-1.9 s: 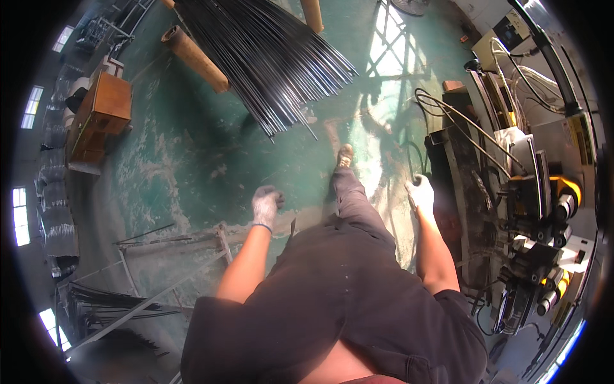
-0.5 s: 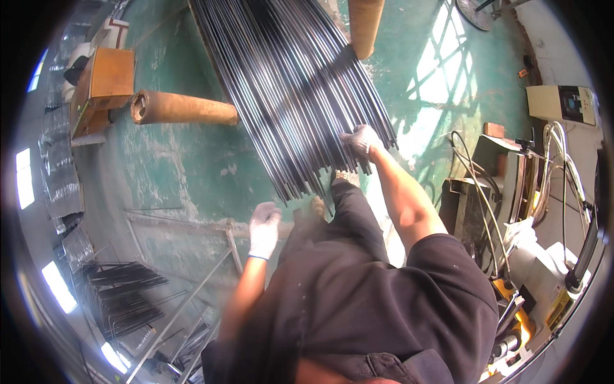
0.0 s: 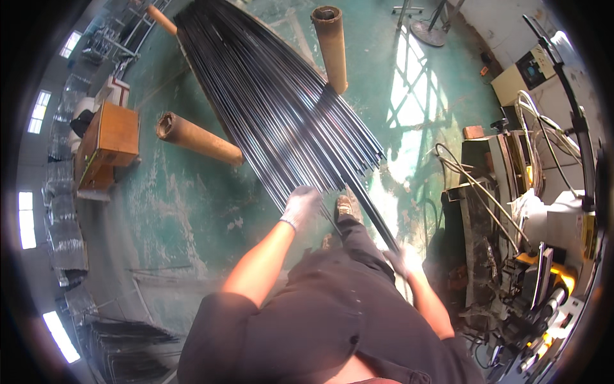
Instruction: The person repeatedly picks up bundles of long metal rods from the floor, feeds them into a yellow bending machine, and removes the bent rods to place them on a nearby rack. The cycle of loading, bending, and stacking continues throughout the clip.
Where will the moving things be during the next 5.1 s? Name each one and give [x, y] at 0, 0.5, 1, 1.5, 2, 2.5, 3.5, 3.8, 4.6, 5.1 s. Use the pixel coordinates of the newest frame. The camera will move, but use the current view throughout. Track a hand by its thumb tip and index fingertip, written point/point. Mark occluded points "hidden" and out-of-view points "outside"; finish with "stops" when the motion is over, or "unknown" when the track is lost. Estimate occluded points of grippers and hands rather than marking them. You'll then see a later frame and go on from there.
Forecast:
bundle of long dark metal rods: [317, 149] [346, 208] [418, 252] [493, 271] [508, 279] [515, 293] [516, 297] [517, 300] [513, 297] [508, 310]
left hand: [317, 192]/[317, 191] [346, 189]/[348, 193] [465, 214]/[470, 209] [553, 236]/[554, 231] [543, 198]/[542, 201] [537, 170]/[536, 173] [552, 191]/[552, 196] [542, 181]/[540, 188] [542, 185]/[541, 186] [545, 207]/[543, 213]
right hand: [385, 254]/[393, 253] [412, 350]/[415, 353] [468, 370]/[469, 369] [503, 354]/[504, 351] [523, 333]/[525, 332] [523, 330]/[519, 328] [532, 326]/[531, 318] [532, 328]/[531, 321] [526, 320]/[522, 318] [517, 339]/[514, 331]

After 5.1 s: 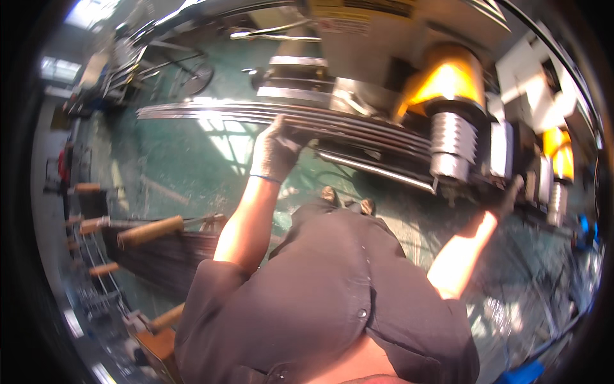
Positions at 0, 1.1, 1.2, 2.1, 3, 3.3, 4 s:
bundle of long dark metal rods: [475, 161] [206, 118] [204, 118] [164, 95] [501, 178] stops
left hand: [280, 113]/[300, 108] [158, 102]/[156, 101] [157, 102]/[154, 100] [137, 112]/[149, 105] [281, 148]/[284, 149] [322, 155]/[319, 147] [292, 140]/[291, 126]
right hand: [518, 180]/[502, 178] [371, 241]/[377, 242] [374, 245]/[380, 245] [368, 199]/[365, 206] [430, 211]/[438, 208] [439, 221]/[434, 229] [442, 235]/[443, 237]

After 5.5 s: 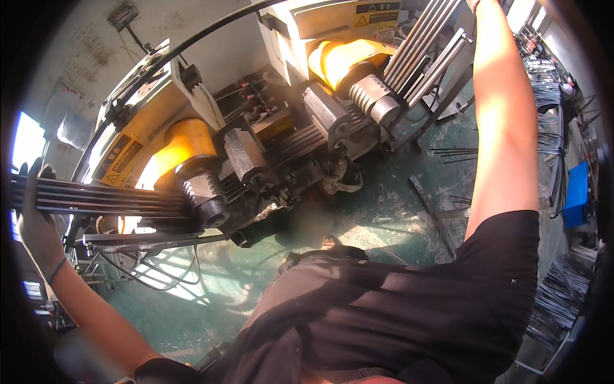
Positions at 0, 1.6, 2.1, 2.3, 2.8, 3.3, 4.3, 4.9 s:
bundle of long dark metal rods: [294, 146] [292, 148] [299, 145] [293, 155] [298, 153] [296, 156] [516, 226] [542, 167]
left hand: [39, 195]/[35, 164] [62, 98]/[71, 94] unknown
right hand: outside outside outside outside [378, 127]/[383, 127] [338, 112]/[333, 115] [542, 198]/[537, 202] [554, 166]/[554, 167]

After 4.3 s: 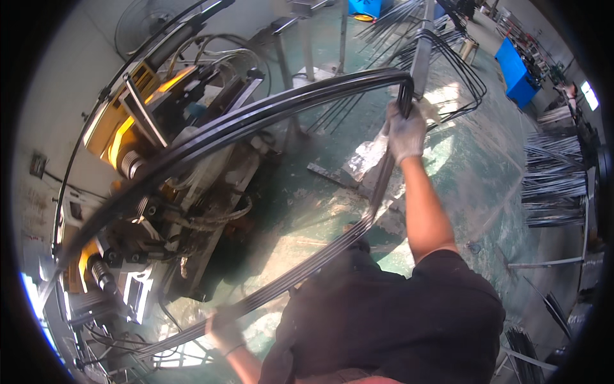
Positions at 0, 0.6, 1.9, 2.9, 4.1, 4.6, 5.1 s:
bundle of long dark metal rods: [390, 156] [431, 63] hidden hidden hidden hidden hidden
left hand: [211, 313]/[216, 311] [304, 247]/[298, 243] outside outside outside outside outside
right hand: [388, 101]/[389, 111] [433, 54]/[435, 55] [268, 358]/[259, 350] outside [310, 354]/[306, 350] [291, 307]/[288, 305] [255, 330]/[252, 326]

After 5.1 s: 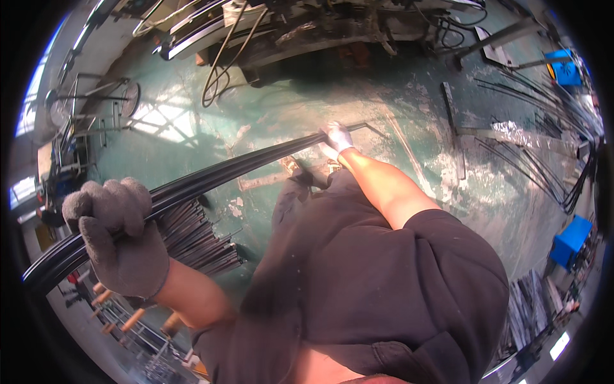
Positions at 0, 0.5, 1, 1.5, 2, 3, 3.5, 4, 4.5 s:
bundle of long dark metal rods: [206, 179] [200, 104] [253, 20] outside outside outside outside outside outside
right hand: [321, 140]/[323, 134] [345, 105]/[349, 101] [382, 26]/[378, 23] outside outside outside outside outside outside

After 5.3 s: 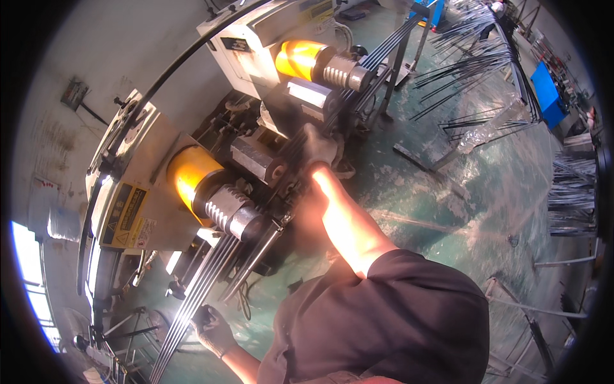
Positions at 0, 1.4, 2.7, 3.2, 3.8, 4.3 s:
bundle of long dark metal rods: [297, 149] [163, 346] [297, 146] stops
left hand: [202, 313]/[205, 309] [151, 380]/[151, 371] [263, 316]/[263, 312] [277, 275]/[275, 276] [272, 267]/[274, 264] [217, 313]/[222, 307]
right hand: [308, 125]/[308, 131] [347, 251]/[351, 251] [377, 230]/[382, 232] [384, 231]/[390, 238] [369, 188]/[373, 192] [407, 167]/[412, 167]

